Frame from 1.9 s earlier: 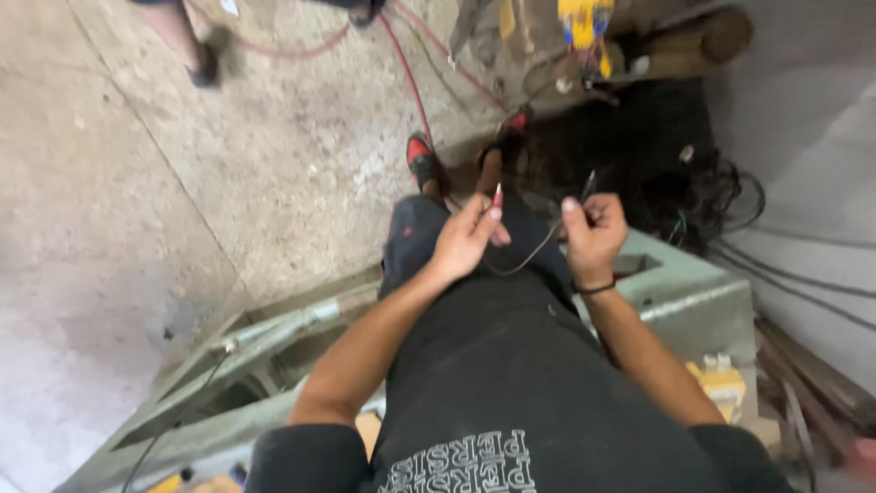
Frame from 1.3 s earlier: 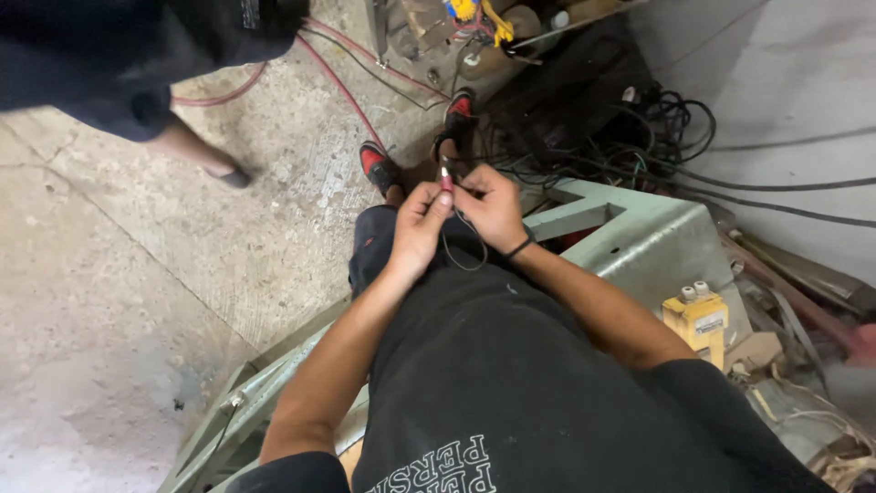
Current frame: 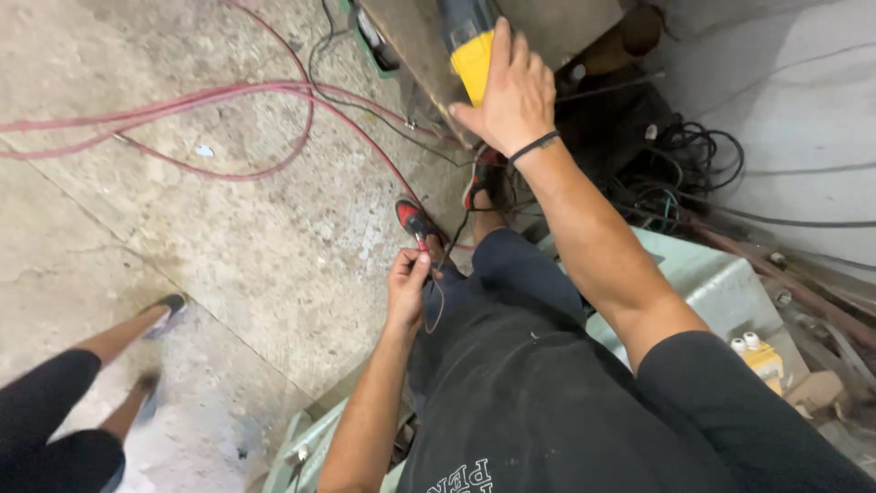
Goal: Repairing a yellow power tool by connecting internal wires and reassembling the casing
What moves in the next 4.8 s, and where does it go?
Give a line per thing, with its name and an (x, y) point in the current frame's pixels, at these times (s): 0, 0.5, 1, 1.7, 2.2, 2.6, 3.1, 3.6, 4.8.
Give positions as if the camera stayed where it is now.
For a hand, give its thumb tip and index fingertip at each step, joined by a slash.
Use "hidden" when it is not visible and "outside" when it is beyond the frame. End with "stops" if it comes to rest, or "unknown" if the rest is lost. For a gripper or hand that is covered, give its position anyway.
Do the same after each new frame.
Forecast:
yellow power drill with open casing: (474, 58) (512, 12) outside outside stops
black test cable with alligator clips and white plug: (430, 267) (407, 241) (419, 257) (457, 206) (441, 177) (527, 195) (501, 234) (419, 235) (556, 188)
black drill power cord: hidden (465, 188) (414, 74) (428, 46) (428, 46) (428, 46) (405, 118) (359, 110) (376, 28)
left hand: (425, 256)/(421, 262) (399, 227)/(396, 233) (406, 243)/(405, 249) (447, 195)/(441, 198) (435, 171)/(433, 162) (424, 142)/(400, 112) (425, 146)/(428, 149) (361, 134)/(376, 139) (346, 186)/(336, 163)
right hand: (453, 113)/(504, 22) outside outside (537, 69)/(523, 62) (433, 164)/(443, 185) (523, 199)/(502, 212) (498, 233)/(485, 232) (401, 223)/(393, 226) (560, 176)/(539, 177)

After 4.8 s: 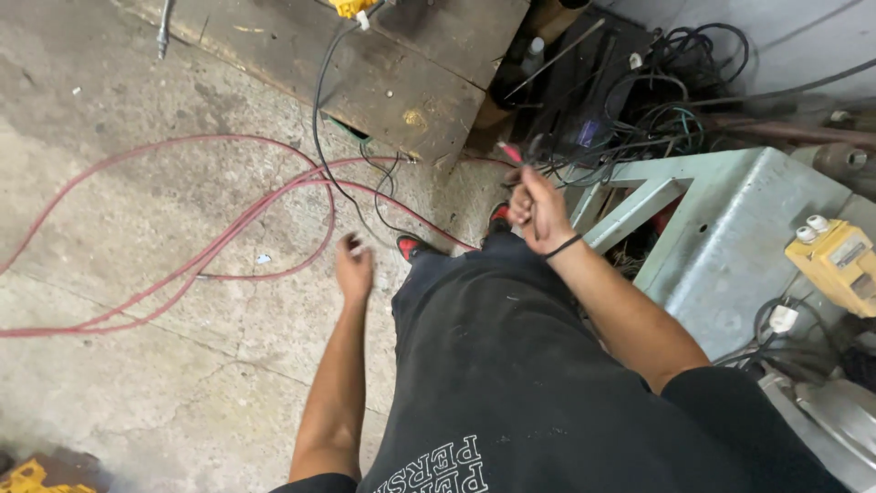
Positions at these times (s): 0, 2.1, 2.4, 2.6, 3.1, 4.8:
black test cable with alligator clips and white plug: (527, 178) (528, 212) (535, 200) (591, 199) (539, 205) (443, 196)
left hand: (367, 247)/(352, 232) (521, 216)/(530, 231) (531, 209)/(547, 215) (552, 199)/(571, 198) (529, 213)/(544, 219) (422, 212)/(434, 193)

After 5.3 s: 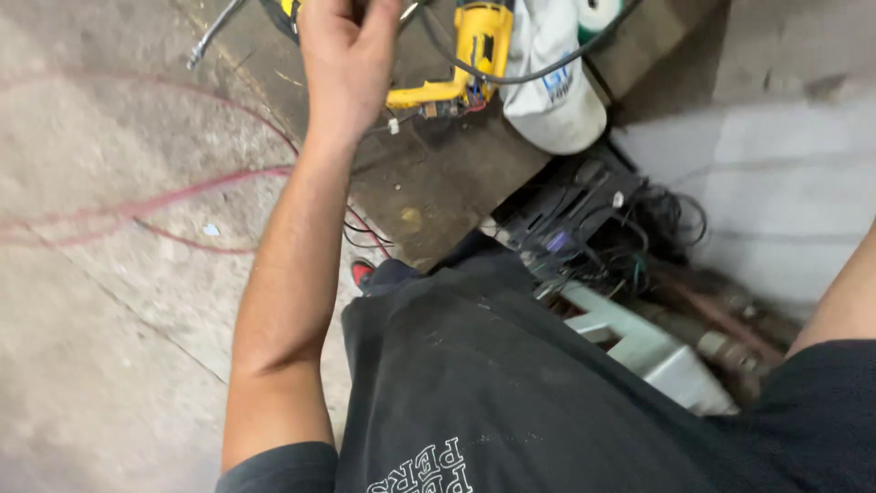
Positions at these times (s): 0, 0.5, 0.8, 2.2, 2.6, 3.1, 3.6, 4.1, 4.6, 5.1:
yellow power drill with open casing: (476, 58) (476, 58) (478, 52) (389, 129) (424, 129) (487, 146) (516, 177) (464, 141) (414, 145) (420, 147)
black test cable with alligator clips and white plug: (527, 75) (563, 58) (585, 33) hidden (553, 52) stops
left hand: outside/(376, 27) (423, 138)/(413, 78) (426, 104)/(439, 73) (378, 191)/(404, 169) (408, 193)/(436, 173) (488, 238)/(476, 192) (510, 261)/(490, 211) (439, 210)/(455, 194) (369, 204)/(429, 242) (377, 209)/(440, 222)

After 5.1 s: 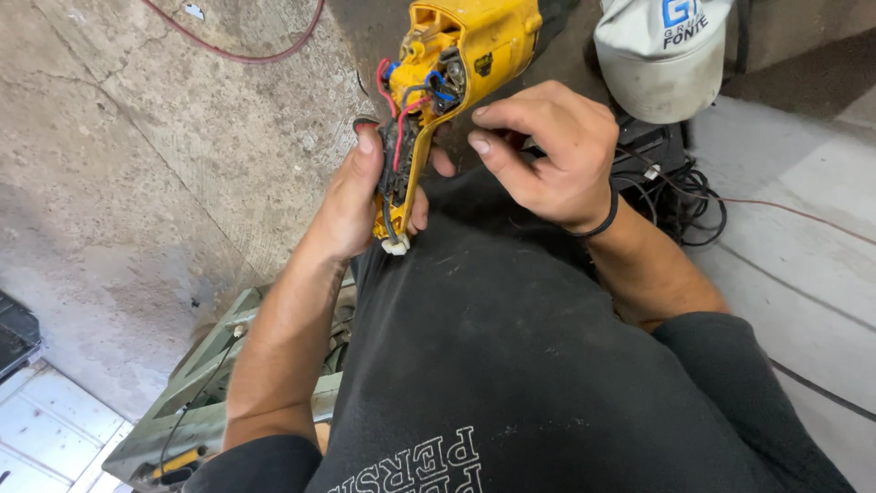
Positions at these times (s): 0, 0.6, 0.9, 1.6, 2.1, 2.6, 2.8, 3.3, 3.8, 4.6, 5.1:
yellow power drill with open casing: (458, 66) (479, 79) (489, 80) (488, 84) (520, 94) (532, 101) (532, 98) (527, 97) (522, 95) (501, 92) (494, 87)
left hand: (366, 134)/(447, 168) (404, 162)/(452, 153) (414, 171)/(460, 176) (413, 168)/(461, 181) (453, 196)/(477, 158) (473, 208)/(482, 154) (473, 208)/(482, 154) (476, 200)/(483, 155) (472, 197)/(477, 152) (440, 185)/(468, 158) (430, 174)/(460, 150)
right hand: (474, 128)/(483, 117) (495, 127)/(506, 114) (504, 135)/(518, 120) (494, 135)/(493, 123) (526, 157)/(528, 160) (544, 179)/(557, 165) (538, 179)/(555, 158) (533, 180)/(551, 153) (525, 202)/(538, 184) (484, 176)/(508, 161) (492, 178)/(504, 168)

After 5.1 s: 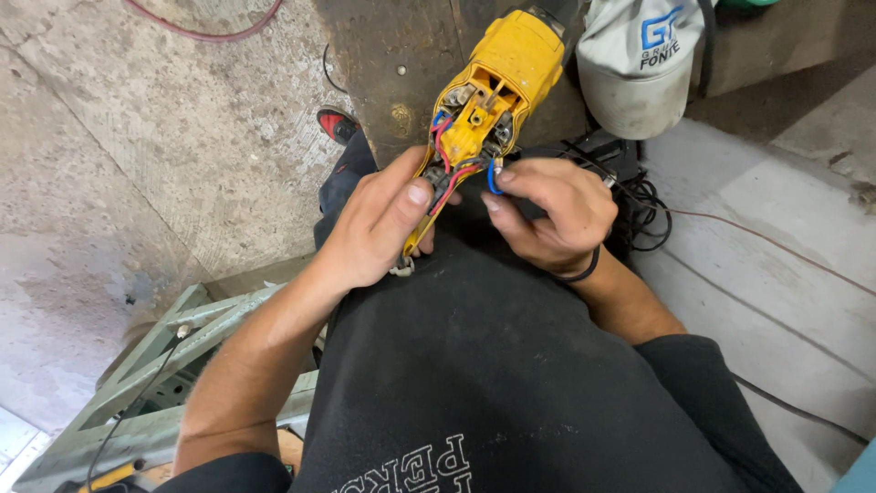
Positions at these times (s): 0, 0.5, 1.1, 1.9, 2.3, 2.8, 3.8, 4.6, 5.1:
yellow power drill with open casing: (490, 99) (486, 97) (475, 97) (462, 95) (464, 97) (462, 89) (459, 79) (457, 82) (470, 83)
left hand: (422, 184)/(449, 158) (416, 181)/(440, 151) (403, 175)/(445, 169) (396, 175)/(440, 186) (401, 177)/(445, 180) (399, 174)/(443, 184) (395, 165)/(432, 181) (395, 164)/(439, 179) (414, 163)/(425, 197)
right hand: (485, 191)/(498, 182) (509, 194)/(506, 188) (474, 180)/(478, 171) (452, 174)/(456, 172) (476, 181)/(470, 170) (500, 165)/(472, 170) (448, 158)/(444, 154) (443, 156)/(443, 150) (446, 172)/(452, 158)

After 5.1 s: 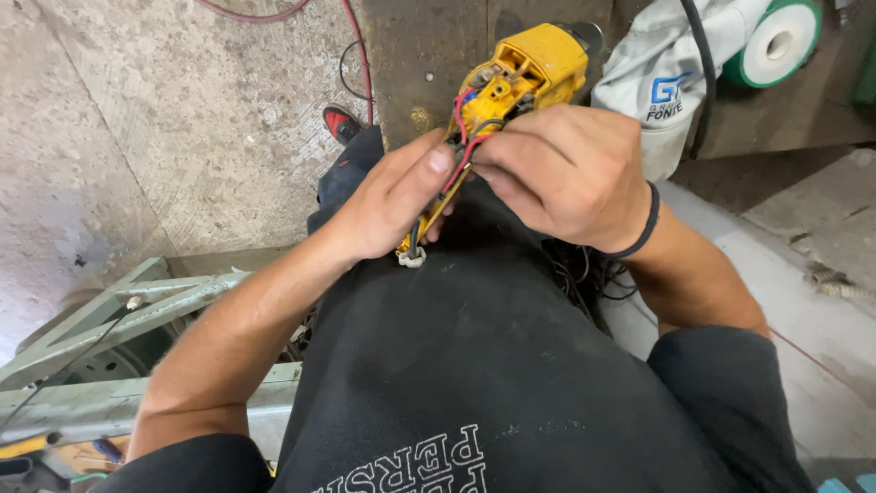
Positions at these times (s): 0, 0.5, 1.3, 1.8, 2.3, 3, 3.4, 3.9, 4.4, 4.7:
yellow power drill with open casing: (513, 88) (520, 96) (528, 113) (569, 125) (583, 144) (583, 153) (586, 155) (595, 151) (574, 137) (551, 129)
left hand: (448, 150)/(446, 189) (458, 162)/(441, 195) (474, 177)/(469, 196) (525, 215)/(497, 201) (538, 236)/(509, 213) (534, 240)/(512, 212) (533, 244)/(513, 214) (535, 220)/(517, 217) (510, 186)/(491, 209) (476, 168)/(479, 214)
right hand: (480, 162)/(486, 152) (486, 172)/(493, 161) (493, 187)/(499, 181) (537, 212)/(552, 210) (546, 227)/(560, 232) (538, 233)/(553, 243) (541, 247)/(546, 247) (552, 246)/(565, 237) (537, 221)/(550, 221) (527, 205)/(530, 203)

